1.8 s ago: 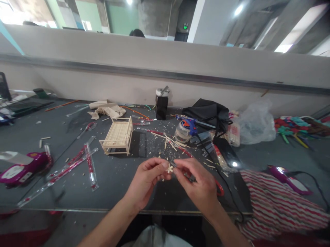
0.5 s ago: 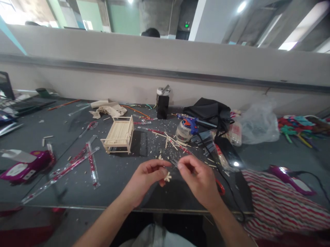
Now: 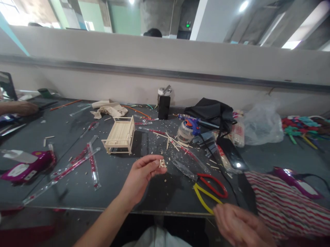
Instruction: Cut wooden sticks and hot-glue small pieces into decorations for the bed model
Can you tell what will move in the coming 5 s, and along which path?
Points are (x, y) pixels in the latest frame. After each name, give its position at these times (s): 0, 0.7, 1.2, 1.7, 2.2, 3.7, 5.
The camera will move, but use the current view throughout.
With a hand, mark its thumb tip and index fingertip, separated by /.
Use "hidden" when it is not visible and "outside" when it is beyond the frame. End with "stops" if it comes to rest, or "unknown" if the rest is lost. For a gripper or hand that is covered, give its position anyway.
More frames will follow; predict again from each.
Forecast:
small wooden flower decoration: (162, 163) (164, 152) (164, 142) (158, 137) (156, 138) (158, 141) (159, 142)
blue hot glue gun: (193, 124) (193, 124) (192, 122) (194, 122) (182, 132) (175, 138) (173, 136)
left hand: (161, 161)/(163, 158) (164, 155)/(164, 148) (164, 144)/(164, 138) (158, 140)/(157, 134) (158, 141)/(156, 135) (158, 144)/(158, 139) (158, 145)/(159, 139)
right hand: (220, 209)/(237, 240) (218, 185)/(214, 178) (200, 124)/(196, 133) (199, 134)/(194, 131) (186, 142)/(181, 140) (179, 146)/(181, 157) (177, 146)/(179, 155)

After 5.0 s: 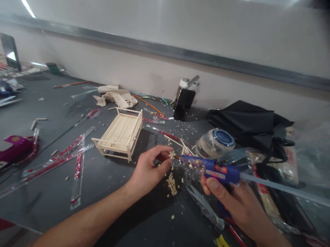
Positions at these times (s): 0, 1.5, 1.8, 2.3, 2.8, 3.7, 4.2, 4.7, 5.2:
small wooden flower decoration: (172, 155) (173, 156) (173, 156) (172, 155) (172, 154) (173, 157) (173, 155) (171, 150) (170, 149)
blue hot glue gun: (217, 172) (217, 171) (217, 172) (217, 172) (217, 172) (219, 172) (230, 173) (234, 172) (229, 173)
left hand: (171, 160)/(173, 151) (171, 161)/(174, 153) (171, 161)/(175, 153) (171, 160)/(174, 152) (171, 160)/(173, 151) (173, 161)/(175, 153) (174, 161)/(173, 152) (170, 154)/(171, 147) (168, 152)/(170, 145)
right hand: (207, 176)/(204, 189) (208, 175)/(207, 192) (207, 176)/(208, 193) (207, 177)/(209, 194) (207, 176)/(211, 195) (208, 176)/(211, 194) (221, 175)/(208, 183) (224, 173)/(209, 182) (220, 176)/(207, 181)

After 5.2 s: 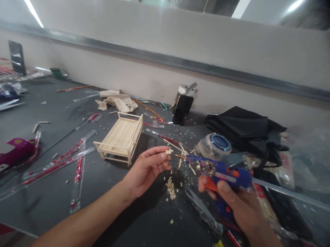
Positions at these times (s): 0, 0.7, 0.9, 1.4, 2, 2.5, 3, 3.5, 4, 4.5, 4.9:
small wooden flower decoration: (169, 152) (172, 155) (170, 154) (169, 154) (169, 153) (171, 158) (167, 157) (170, 159) stops
blue hot glue gun: (225, 176) (227, 176) (226, 177) (226, 177) (225, 178) (223, 178) (222, 178) (216, 178) (215, 178) (214, 178) (212, 178)
left hand: (168, 156)/(169, 149) (169, 157)/(172, 152) (169, 158)/(169, 151) (171, 160)/(169, 149) (169, 157)/(170, 152) (170, 161)/(176, 154) (170, 166)/(176, 154) (176, 165)/(179, 156) (177, 164)/(178, 158) (176, 166)/(176, 156) (176, 167)/(175, 156)
right hand: (217, 179)/(205, 184) (217, 179)/(205, 183) (217, 180)/(204, 183) (216, 180)/(204, 183) (215, 181)/(204, 186) (213, 180)/(204, 190) (212, 182)/(205, 195) (205, 183)/(202, 192) (205, 184)/(202, 193) (203, 183)/(203, 194) (202, 184)/(198, 190)

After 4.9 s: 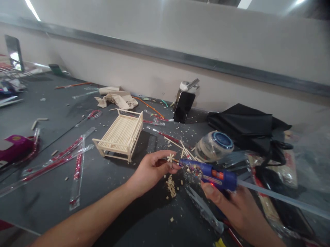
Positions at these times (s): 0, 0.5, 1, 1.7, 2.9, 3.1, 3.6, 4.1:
small wooden flower decoration: (171, 158) (171, 159) (171, 159) (170, 157) (167, 155) (165, 154) (171, 163) (177, 172)
blue hot glue gun: (214, 176) (214, 176) (215, 175) (214, 176) (228, 143) (227, 161) stops
left hand: (177, 165)/(176, 154) (178, 167)/(177, 156) (178, 165)/(177, 154) (177, 164)/(177, 154) (167, 148)/(175, 152) (165, 146)/(175, 150) (174, 169)/(176, 141) (179, 185)/(182, 148)
right hand: (204, 183)/(199, 188) (203, 183)/(200, 191) (204, 181)/(205, 193) (204, 182)/(205, 194) (219, 150)/(227, 134) (238, 155)/(249, 133) (193, 186)/(191, 171) (189, 177)/(184, 179)

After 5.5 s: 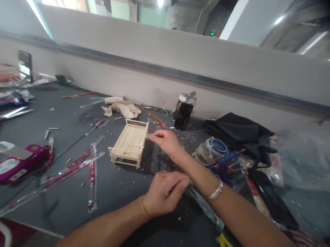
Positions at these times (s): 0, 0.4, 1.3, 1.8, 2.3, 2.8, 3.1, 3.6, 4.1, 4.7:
small wooden flower decoration: (147, 137) (143, 137) (142, 137) (138, 138) (164, 140) (179, 157) (177, 158) (182, 164) (182, 160) (178, 160)
left hand: (186, 182)/(191, 185) (192, 196)/(196, 193) (193, 195)/(197, 192) (192, 194)/(197, 193) (176, 165)/(179, 165) (179, 160)/(181, 159) (178, 159)/(178, 160) (180, 164)/(181, 166) (182, 163)/(182, 161) (179, 162)/(175, 150)
right hand: (149, 137)/(150, 140) (142, 138)/(142, 141) (139, 137)/(140, 137) (137, 139)/(137, 137) (168, 140)/(167, 140) (185, 160)/(185, 162) (183, 161)/(182, 159) (185, 160)/(183, 164) (185, 157)/(184, 159) (182, 158)/(181, 160)

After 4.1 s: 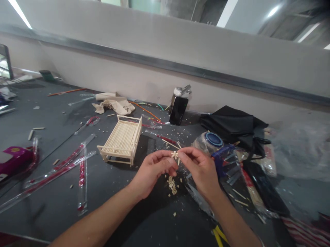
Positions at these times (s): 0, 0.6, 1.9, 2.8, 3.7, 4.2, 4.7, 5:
small wooden flower decoration: (176, 156) (172, 156) (171, 158) (172, 156) (171, 160) (178, 160) stops
left hand: (175, 160)/(176, 157) (172, 158)/(169, 145) (171, 158)/(164, 142) (172, 157)/(165, 141) (168, 154)/(168, 145) (163, 148)/(162, 151) (167, 153)/(168, 144) (176, 162)/(178, 154)
right hand: (179, 153)/(178, 155) (176, 154)/(175, 156) (175, 156)/(173, 159) (177, 156)/(176, 154) (176, 162)/(175, 166) (180, 159)/(181, 165) (184, 158)/(185, 163) (180, 158)/(181, 163)

